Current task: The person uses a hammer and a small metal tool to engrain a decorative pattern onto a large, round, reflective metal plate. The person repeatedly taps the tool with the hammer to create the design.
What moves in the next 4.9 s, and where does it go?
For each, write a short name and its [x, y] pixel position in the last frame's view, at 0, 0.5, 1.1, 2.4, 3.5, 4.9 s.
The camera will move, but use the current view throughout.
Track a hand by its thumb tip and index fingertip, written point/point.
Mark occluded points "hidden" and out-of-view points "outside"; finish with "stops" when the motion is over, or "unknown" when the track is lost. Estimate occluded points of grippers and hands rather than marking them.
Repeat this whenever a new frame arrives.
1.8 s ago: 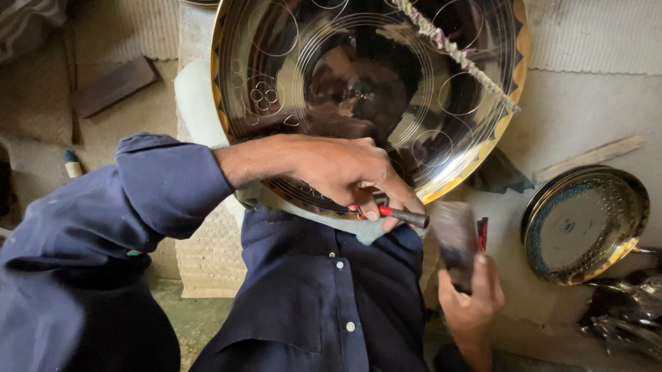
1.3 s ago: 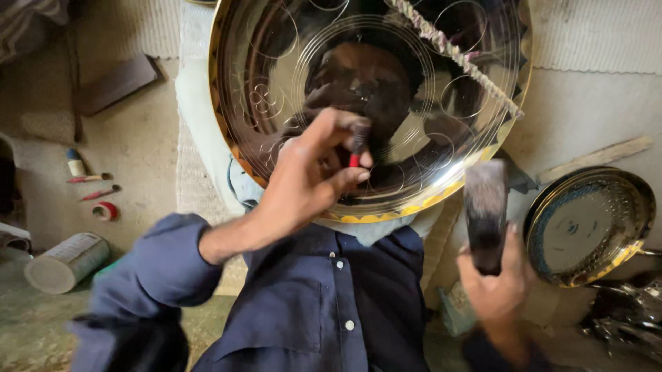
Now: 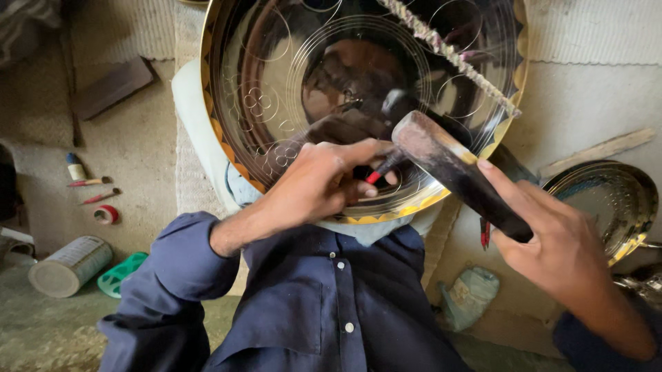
small metal chisel with red band: [380, 173] [344, 152] [388, 171] [403, 205] [350, 147] [193, 167]
dark wooden block hammer: [462, 176] [585, 88] [473, 173] [571, 281] [471, 176] [588, 120]
left hand: [373, 192]/[396, 145] [358, 169]/[341, 127] [381, 186]/[412, 146] [368, 200]/[434, 200] [363, 165]/[356, 120] [230, 160]/[175, 156]
right hand: [495, 229]/[488, 164] [512, 165]/[562, 74] [509, 228]/[509, 163] [486, 263]/[568, 269] [486, 222]/[505, 169] [514, 181]/[599, 136]

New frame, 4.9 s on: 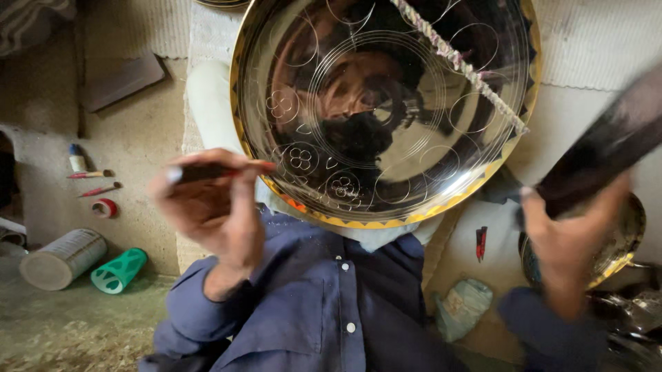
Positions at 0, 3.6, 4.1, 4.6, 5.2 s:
large round engraved metal plate: [385, 79] [398, 81] [400, 87] stops
small metal chisel with red band: [219, 170] hidden hidden [352, 159] [387, 157]
dark wooden block hammer: [600, 145] hidden hidden hidden [574, 241]
right hand: [524, 199]/[611, 160] [470, 191]/[459, 216] [492, 202]/[489, 195] [443, 226]/[453, 209] [479, 256]/[529, 217]

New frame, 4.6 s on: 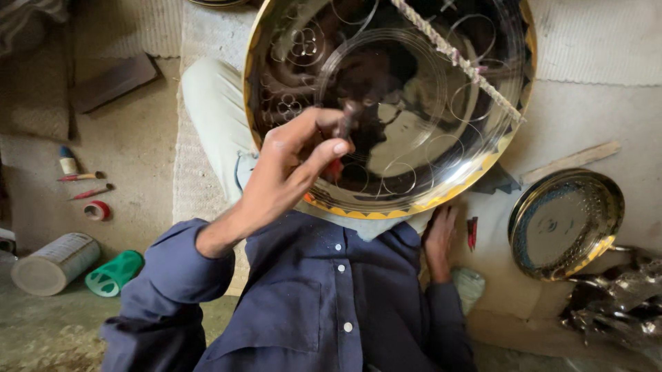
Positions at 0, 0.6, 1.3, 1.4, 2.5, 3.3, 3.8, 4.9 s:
small metal chisel with red band: [340, 145] [375, 143] [375, 145] [375, 137] [393, 168] [398, 176] [393, 168] [343, 147]
dark wooden block hammer: hidden [558, 219] [571, 209] [565, 237] [555, 196] [524, 190] [457, 181] [428, 129]
left hand: [346, 145]/[351, 123] [380, 165]/[387, 122] [377, 165]/[386, 116] [376, 160]/[384, 112] [378, 176]/[422, 150] [369, 178]/[427, 160] [366, 177]/[418, 147] [354, 157]/[338, 122]
right hand: [435, 218]/[444, 201] [469, 240]/[515, 200] [472, 257]/[530, 226] [464, 254]/[507, 215] [480, 238]/[552, 202] [470, 227]/[511, 191] [472, 225]/[499, 172] [506, 178]/[463, 115]

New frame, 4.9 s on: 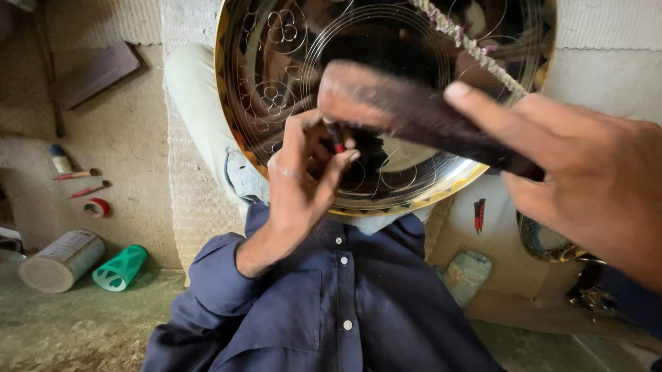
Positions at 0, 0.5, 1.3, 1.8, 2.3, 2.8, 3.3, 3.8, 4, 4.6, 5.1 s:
small metal chisel with red band: [337, 142] [343, 143] [389, 156] [405, 207] [422, 183] [410, 182] [406, 196] [402, 176] [383, 150] [332, 144] [328, 141]
dark wooden block hammer: [429, 119] [433, 110] [504, 134] [474, 230] [487, 260] [507, 210] [543, 276] [475, 193] [470, 157] [430, 121] [459, 84]
left hand: [350, 151]/[331, 115] [353, 152]/[338, 118] [365, 168]/[407, 134] [382, 210]/[442, 214] [383, 188]/[442, 185] [390, 179]/[453, 175] [382, 186]/[437, 200] [362, 171]/[429, 158] [351, 162]/[391, 124] [341, 147]/[324, 117] [344, 147]/[318, 123]
right hand: [515, 171]/[469, 104] [512, 172]/[478, 94] [489, 206]/[522, 134] [449, 232]/[487, 221] [449, 236]/[488, 244] [441, 221]/[489, 207] [465, 240]/[495, 238] [474, 227]/[528, 198] [495, 206]/[524, 152] [521, 179]/[483, 98] [553, 140]/[524, 61]

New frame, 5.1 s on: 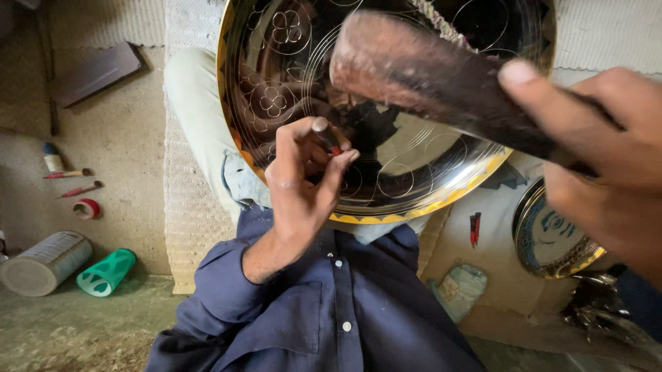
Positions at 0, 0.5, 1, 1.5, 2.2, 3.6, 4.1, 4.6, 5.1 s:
small metal chisel with red band: [331, 143] [342, 146] [385, 152] [404, 174] hidden [351, 147] [356, 149] [370, 150] [404, 178]
dark wooden block hammer: [460, 91] [434, 116] [478, 141] [544, 176] [531, 220] [530, 184] [499, 127] [482, 106] [479, 185]
left hand: [346, 150]/[322, 124] [351, 152]/[335, 122] [368, 163]/[397, 133] [373, 177]/[429, 160] [349, 300]/[355, 289] [362, 163]/[351, 125] [363, 160]/[352, 123] [371, 163]/[373, 127] [370, 176]/[426, 155]
right hand: [548, 147]/[522, 69] [533, 178]/[480, 97] [510, 197]/[529, 127] [476, 219]/[522, 186] [466, 219]/[519, 203] [458, 215]/[496, 200] [490, 190]/[565, 135] [515, 192]/[513, 106] [495, 230]/[525, 182]

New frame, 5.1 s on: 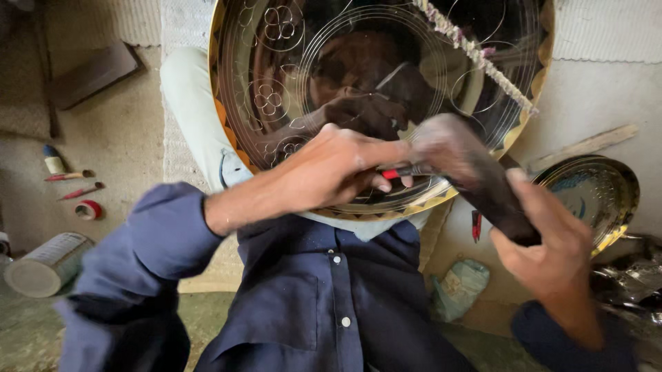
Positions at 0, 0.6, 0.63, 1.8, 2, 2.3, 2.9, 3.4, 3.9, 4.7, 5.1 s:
small metal chisel with red band: [399, 173] [403, 210] [408, 201] [395, 187] [392, 192] [389, 179] [344, 133] [319, 140] [321, 146] [336, 141] [341, 140]
dark wooden block hammer: [476, 178] [455, 237] [461, 234] [500, 230] [526, 259] [456, 205] [437, 134] [402, 108] [400, 114] [493, 136] [558, 105]
left hand: [365, 172]/[420, 149] [383, 206]/[441, 211] [387, 203]/[443, 206] [360, 183]/[430, 181] [362, 185]/[430, 192] [351, 170]/[415, 168] [343, 145]/[354, 101] [331, 143]/[311, 118] [337, 147]/[309, 135] [342, 157]/[339, 114] [343, 158]/[345, 112]
right hand: [493, 223]/[523, 174] [444, 253]/[494, 241] [442, 252]/[494, 239] [451, 242]/[520, 240] [457, 244]/[521, 243] [456, 236]/[507, 203] [488, 179]/[482, 112] [495, 156]/[448, 77] [489, 151]/[428, 81] [472, 230]/[518, 146] [494, 198]/[537, 151]

